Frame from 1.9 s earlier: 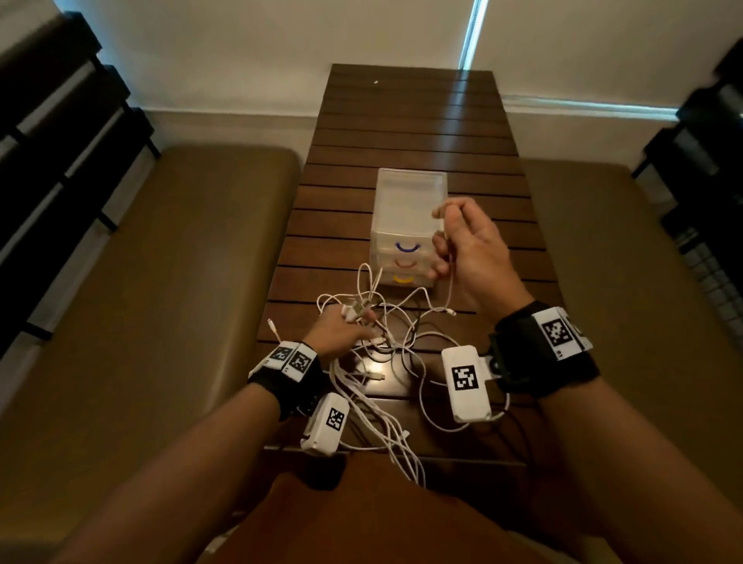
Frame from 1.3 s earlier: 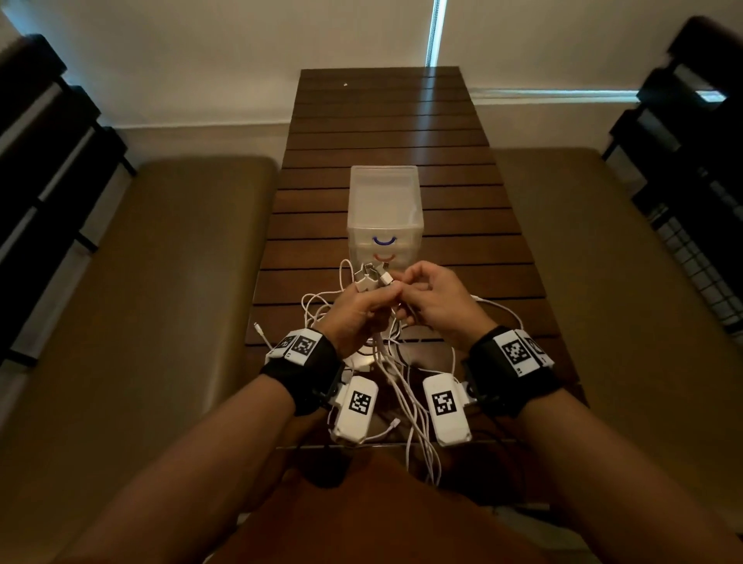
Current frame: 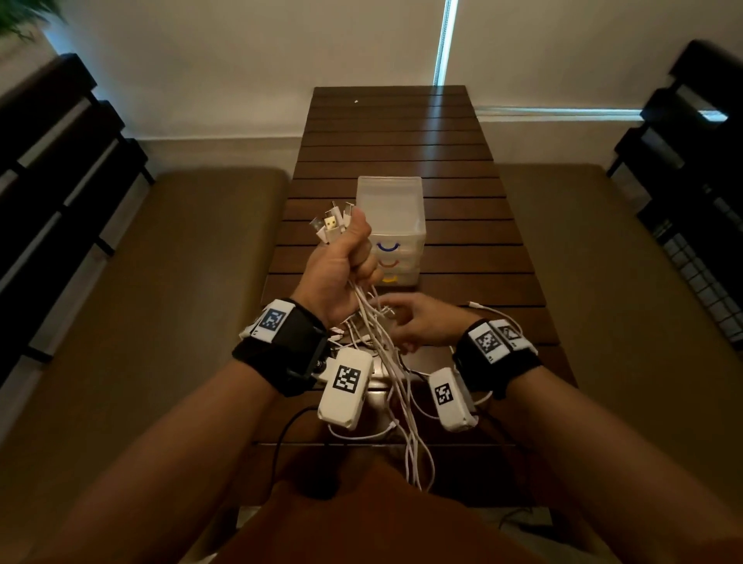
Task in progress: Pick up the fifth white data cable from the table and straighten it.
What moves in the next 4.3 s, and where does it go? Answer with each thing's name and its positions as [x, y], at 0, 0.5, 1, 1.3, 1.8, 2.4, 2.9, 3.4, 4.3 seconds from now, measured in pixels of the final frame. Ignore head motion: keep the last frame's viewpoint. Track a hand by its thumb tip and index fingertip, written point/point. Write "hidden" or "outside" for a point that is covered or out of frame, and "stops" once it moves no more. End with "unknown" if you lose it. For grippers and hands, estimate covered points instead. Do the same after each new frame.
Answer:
bundle of white data cables: [377, 331] [357, 330] [374, 355] [384, 348] [384, 355] [373, 354] [374, 356] [369, 354] [363, 355]
thin white data cable: [383, 314] [392, 288] [420, 248] [428, 248] [443, 271] [422, 284] [434, 225] [421, 285] [462, 244]
left hand: [360, 210]/[359, 242] [337, 204]/[347, 251] [386, 253]/[394, 272] [402, 253]/[399, 244] [406, 256]/[411, 263] [395, 259]/[398, 268] [390, 274]/[398, 280] [396, 270]/[401, 267] [379, 272]/[381, 283]
right hand: [386, 339]/[364, 311] [403, 286]/[399, 299] [420, 225]/[412, 212] [423, 223]/[413, 213] [445, 221]/[423, 234] [393, 249]/[394, 262] [453, 167]/[445, 175] [415, 259]/[409, 250] [469, 182]/[459, 188]

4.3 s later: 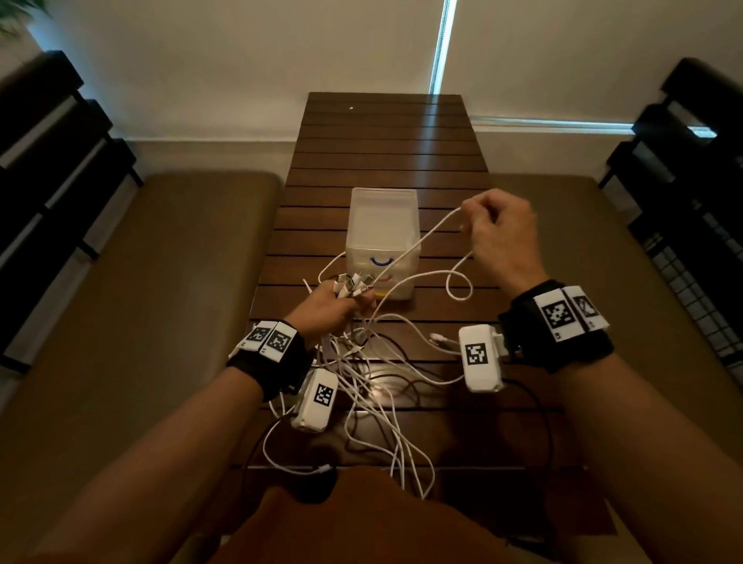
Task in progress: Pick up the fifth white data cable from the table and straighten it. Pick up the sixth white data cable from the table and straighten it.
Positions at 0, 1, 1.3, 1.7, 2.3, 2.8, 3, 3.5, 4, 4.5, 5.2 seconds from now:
bundle of white data cables: [354, 378] [360, 387] [372, 391] [412, 406] [519, 430] [533, 518] [545, 529] [569, 474] [624, 508] outside [668, 537]
thin white data cable: [459, 265] [425, 253] [446, 373] [539, 423] [569, 459] [661, 539] [664, 516] [729, 526] [657, 536] hidden hidden
left hand: [372, 291]/[374, 303] [380, 305]/[379, 314] [404, 315]/[403, 324] [478, 322]/[486, 343] [631, 344]/[632, 380] [680, 499]/[680, 505] [705, 505]/[690, 510] [664, 426]/[679, 426] outside/[727, 472] outside outside
right hand: [467, 203]/[456, 208] [444, 247]/[431, 253] [436, 304]/[431, 263] [609, 409]/[613, 427] [556, 491]/[555, 510] [664, 490]/[646, 515] [677, 490]/[654, 519] [731, 562]/outside outside [639, 524]/[671, 488] outside

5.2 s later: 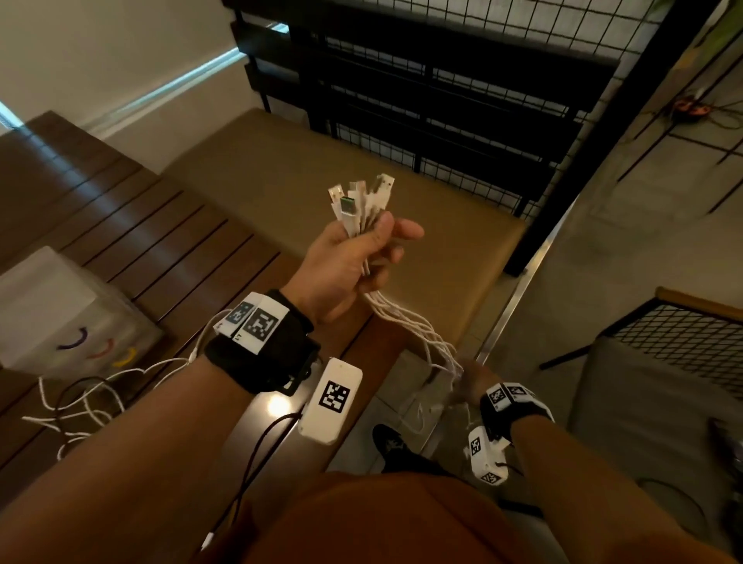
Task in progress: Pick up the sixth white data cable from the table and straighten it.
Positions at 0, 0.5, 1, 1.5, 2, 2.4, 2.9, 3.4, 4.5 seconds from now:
bundle of white data cables: [401, 316] [396, 361] [257, 393] [126, 523] outside outside outside [180, 502] [134, 477]
thick white data cable: hidden hidden hidden hidden [126, 443] [120, 450] [97, 419] [1, 347] [95, 418]
left hand: [391, 219]/[412, 240] [417, 302]/[422, 325] [244, 341]/[235, 331] [34, 438]/[51, 455] outside outside outside/[30, 477] [112, 383]/[104, 375] [32, 397]/[57, 390]
right hand: [446, 399]/[447, 377] [368, 222]/[344, 248] [122, 323]/[172, 346] outside/[23, 446] [148, 435]/[157, 431] [147, 432]/[152, 431] [122, 415]/[124, 411] outside [55, 401]/[73, 385]

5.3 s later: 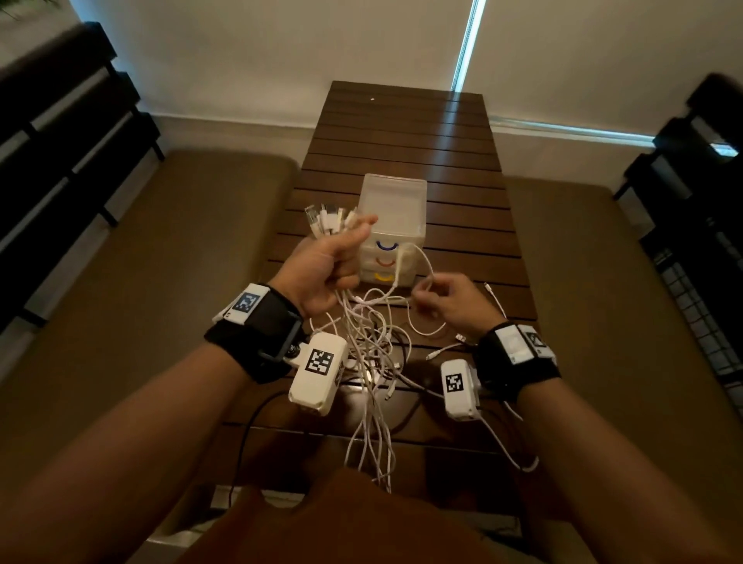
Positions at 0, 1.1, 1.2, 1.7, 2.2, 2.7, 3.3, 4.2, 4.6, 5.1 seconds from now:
bundle of white data cables: [362, 343] [339, 377] [337, 375] [342, 383] [335, 385] [343, 390] [378, 395] [526, 458] [581, 509] [655, 525]
thick white data cable: [420, 256] [516, 266] [505, 277] [388, 295] [448, 225] [421, 306] [489, 346] [627, 509] outside hidden
left hand: [365, 230]/[377, 223] [369, 280]/[372, 294] [373, 278]/[376, 294] [381, 299]/[382, 302] [371, 291]/[367, 307] [386, 296]/[385, 308] [449, 313]/[447, 329] [633, 410]/[664, 444] [717, 470]/outside outside
right hand: [416, 293]/[414, 298] [478, 241]/[473, 224] [502, 274]/[471, 244] [396, 255]/[376, 264] [462, 218]/[455, 221] [407, 277]/[406, 297] [465, 313]/[457, 330] [527, 520]/[530, 528] outside [599, 516]/[620, 487]

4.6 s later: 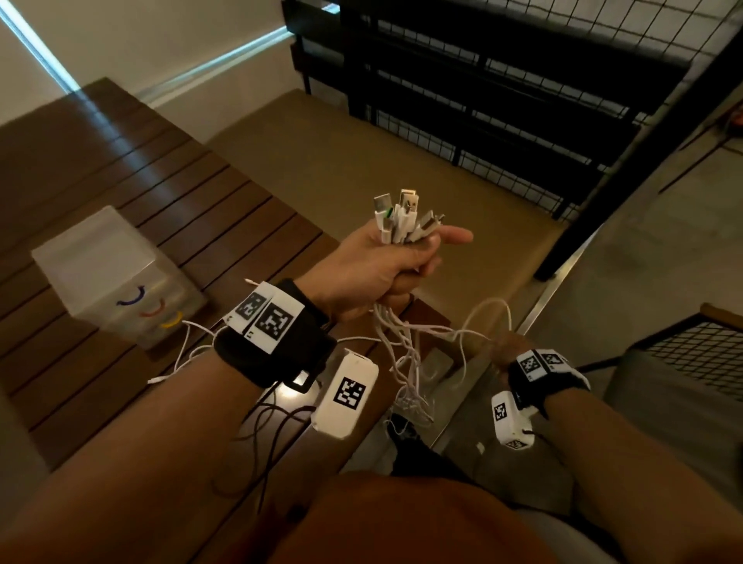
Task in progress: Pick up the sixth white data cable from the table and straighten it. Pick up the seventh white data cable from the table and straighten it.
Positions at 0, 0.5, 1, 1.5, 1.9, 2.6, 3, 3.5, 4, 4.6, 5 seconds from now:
bundle of white data cables: [401, 343] [445, 301] [438, 274] [461, 289] [454, 331] [371, 321] [289, 368] [206, 418] [224, 405] [231, 390] [218, 387]
black data cable: [258, 442] [258, 442] [258, 442] [258, 442] hidden hidden hidden [275, 300] [165, 283] [195, 331] [123, 347]
left hand: [428, 242]/[461, 240] [462, 205]/[481, 237] [427, 165]/[442, 197] [476, 186]/[476, 219] [495, 256]/[508, 274] unknown
right hand: [483, 347]/[490, 358] [428, 326]/[420, 297] [414, 284]/[416, 293] [455, 352]/[476, 362] [476, 279]/[465, 280] [299, 230]/[332, 262] [152, 265]/[166, 304] [301, 298]/[294, 293] [198, 286]/[201, 296] [173, 321]/[169, 332] [174, 353]/[198, 350]

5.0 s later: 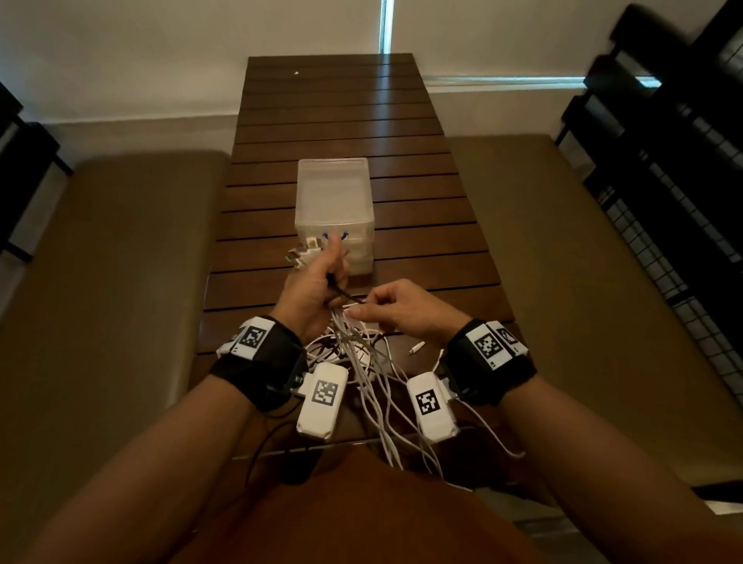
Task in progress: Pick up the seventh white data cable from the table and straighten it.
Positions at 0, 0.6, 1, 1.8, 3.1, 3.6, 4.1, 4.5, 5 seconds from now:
bundle of white data cables: [362, 366] [354, 395] [353, 422] [342, 413] [379, 412] [474, 450] [520, 455] [561, 435] [571, 432]
black data cable: [346, 297] [394, 268] [420, 260] [466, 322] [475, 298] [513, 470] [517, 438] [569, 436] [560, 417]
left hand: [336, 230]/[334, 271] [334, 246]/[361, 243] [379, 301]/[391, 322] [354, 278]/[340, 297] [451, 307]/[430, 318] [589, 389]/[624, 391] [638, 372]/[672, 385] [709, 382]/[727, 416] [737, 364]/outside
right hand: [349, 311]/[364, 322] [412, 272]/[403, 289] [427, 208]/[413, 208] [436, 202]/[421, 213] [505, 285]/[488, 281] [631, 461]/[643, 435] [494, 494]/[486, 451] [485, 408]/[495, 402] [520, 494]/[535, 523]

